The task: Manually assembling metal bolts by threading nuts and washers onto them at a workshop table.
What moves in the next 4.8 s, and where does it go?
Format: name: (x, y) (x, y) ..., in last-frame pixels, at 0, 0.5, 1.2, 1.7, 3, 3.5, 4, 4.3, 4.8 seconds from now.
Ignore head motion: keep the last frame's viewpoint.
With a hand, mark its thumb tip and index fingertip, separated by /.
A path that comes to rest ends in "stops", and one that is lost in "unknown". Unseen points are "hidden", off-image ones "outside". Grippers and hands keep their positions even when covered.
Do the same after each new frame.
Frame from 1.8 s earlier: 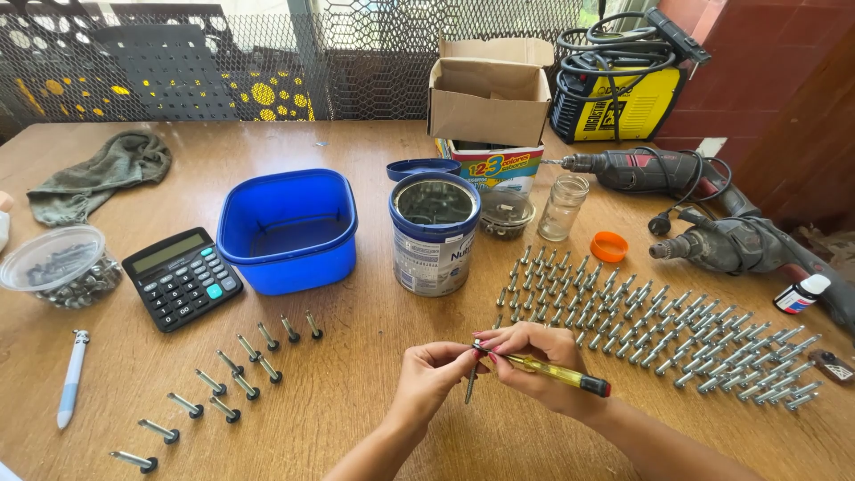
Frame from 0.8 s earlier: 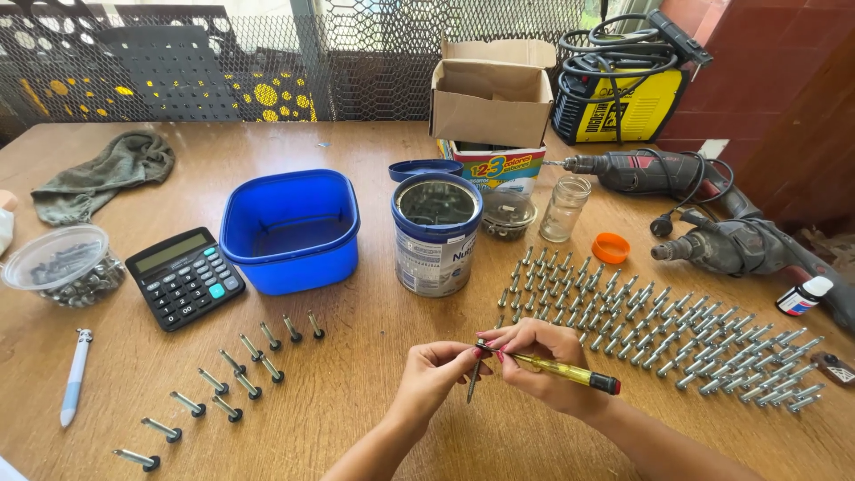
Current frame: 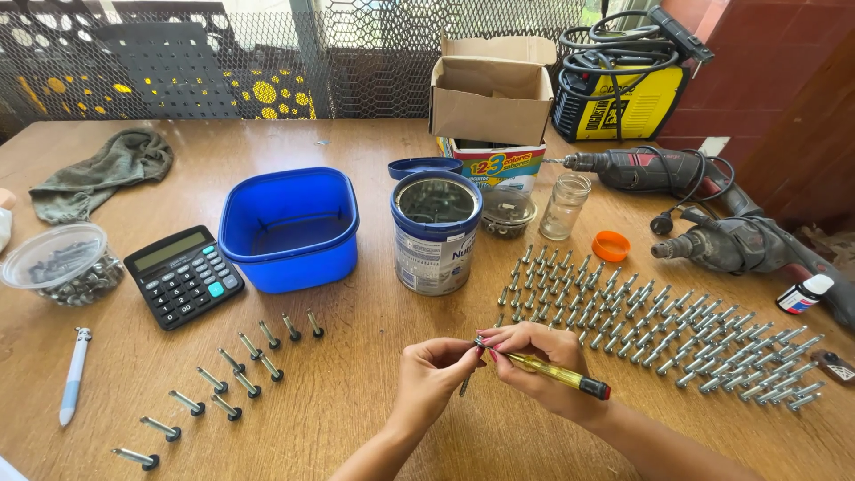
yellow screwdriver with black and red cap: (550, 371) (550, 374) (557, 374) (549, 374) (557, 374) (559, 377) (551, 378) (557, 377) (568, 333)
right hand: (492, 361)/(498, 356) (491, 361)/(500, 359) (497, 362)/(506, 361) (489, 359)/(496, 358) (497, 359)/(505, 360) (497, 362)/(508, 363) (491, 361)/(500, 362) (495, 362)/(506, 362) (515, 328)/(513, 312)

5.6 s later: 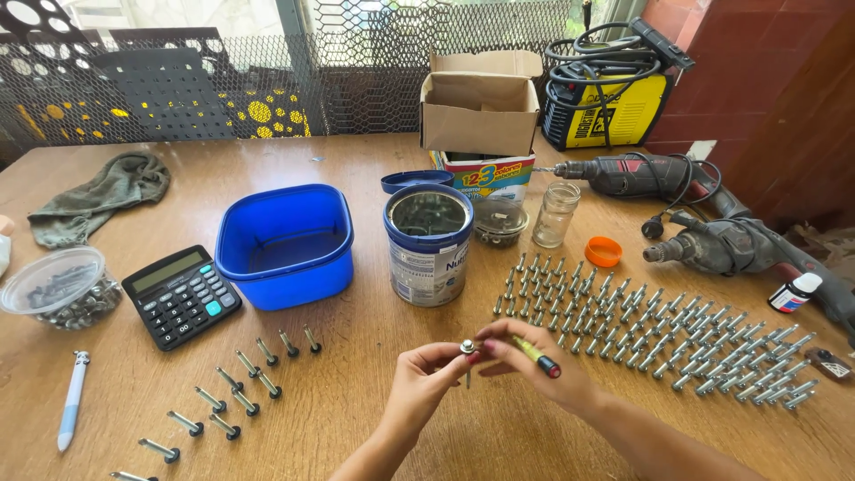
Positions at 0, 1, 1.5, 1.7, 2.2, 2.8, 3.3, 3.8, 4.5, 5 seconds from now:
yellow screwdriver with black and red cap: (529, 351) (512, 382) (546, 361) (527, 291) (400, 258) (341, 329) (518, 329) (512, 380) (555, 352) (560, 358)
silver bolt with black washer: (468, 363) (467, 366) (480, 319) (461, 251) (368, 230) (326, 330) (453, 314) (459, 348) (466, 373) (472, 376)
left hand: (475, 357)/(478, 352) (473, 359)/(482, 358) (487, 372)/(479, 340) (489, 379)/(483, 361) (498, 398)/(497, 391) (470, 373)/(470, 370) (453, 334)/(460, 318) (454, 338)/(465, 333) (470, 353)/(484, 362) (474, 359)/(489, 367)
right hand: (486, 346)/(472, 342) (466, 386)/(461, 380) (494, 352)/(489, 338) (484, 273)/(481, 264) (376, 229)/(376, 224) (321, 324)/(335, 323) (483, 317)/(478, 317) (470, 376)/(469, 373) (500, 354)/(494, 342) (500, 363)/(498, 349)

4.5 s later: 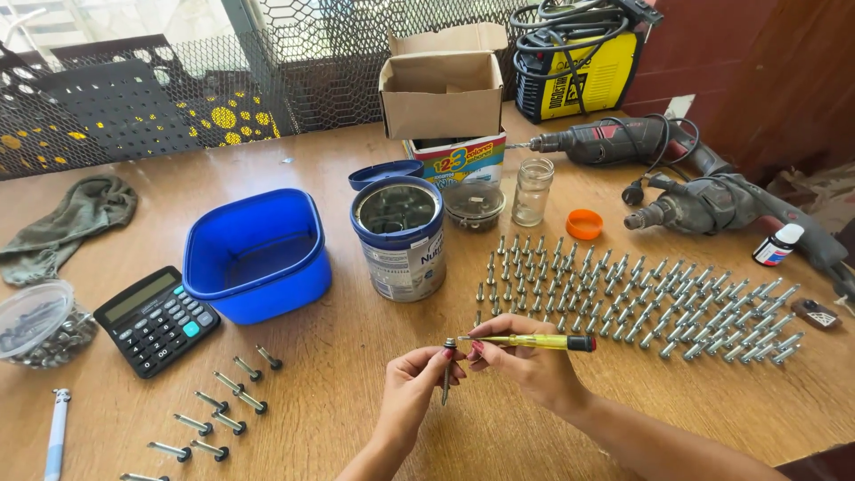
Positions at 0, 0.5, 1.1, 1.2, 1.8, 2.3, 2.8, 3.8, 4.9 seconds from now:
yellow screwdriver with black and red cap: (532, 341) (535, 349) (533, 360) (531, 360) (529, 363) (527, 366) (527, 369) (532, 362) (533, 359)
right hand: (478, 349)/(471, 337) (475, 360)/(473, 346) (474, 363)/(468, 353) (474, 362)/(467, 353) (473, 363)/(463, 353) (474, 366)/(460, 352) (472, 366)/(460, 355) (473, 365)/(465, 356) (478, 364)/(469, 350)

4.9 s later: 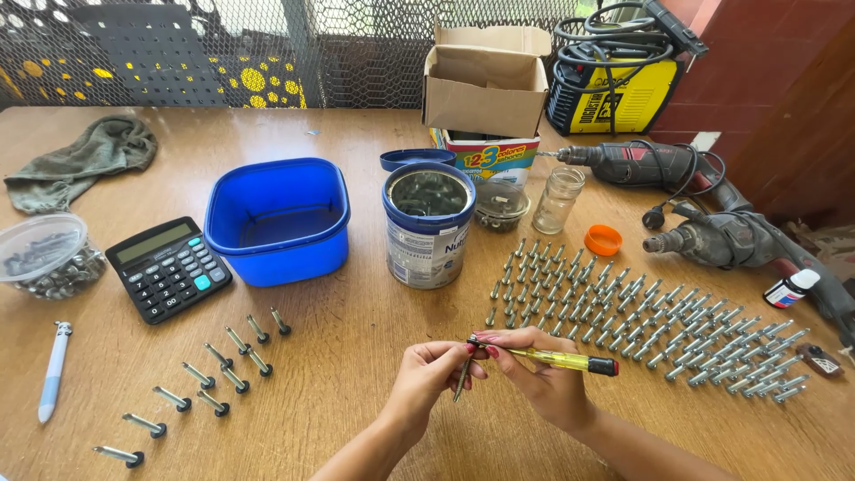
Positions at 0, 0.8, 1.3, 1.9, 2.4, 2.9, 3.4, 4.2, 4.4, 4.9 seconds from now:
left hand: (470, 345)/(488, 355) (476, 355)/(483, 367) (472, 360)/(462, 380) (474, 350)/(480, 358) (472, 357)/(476, 367) (473, 346)/(484, 360) (471, 345)/(486, 360) (473, 347)/(482, 355) (475, 351)/(481, 360) (473, 358)/(476, 367)

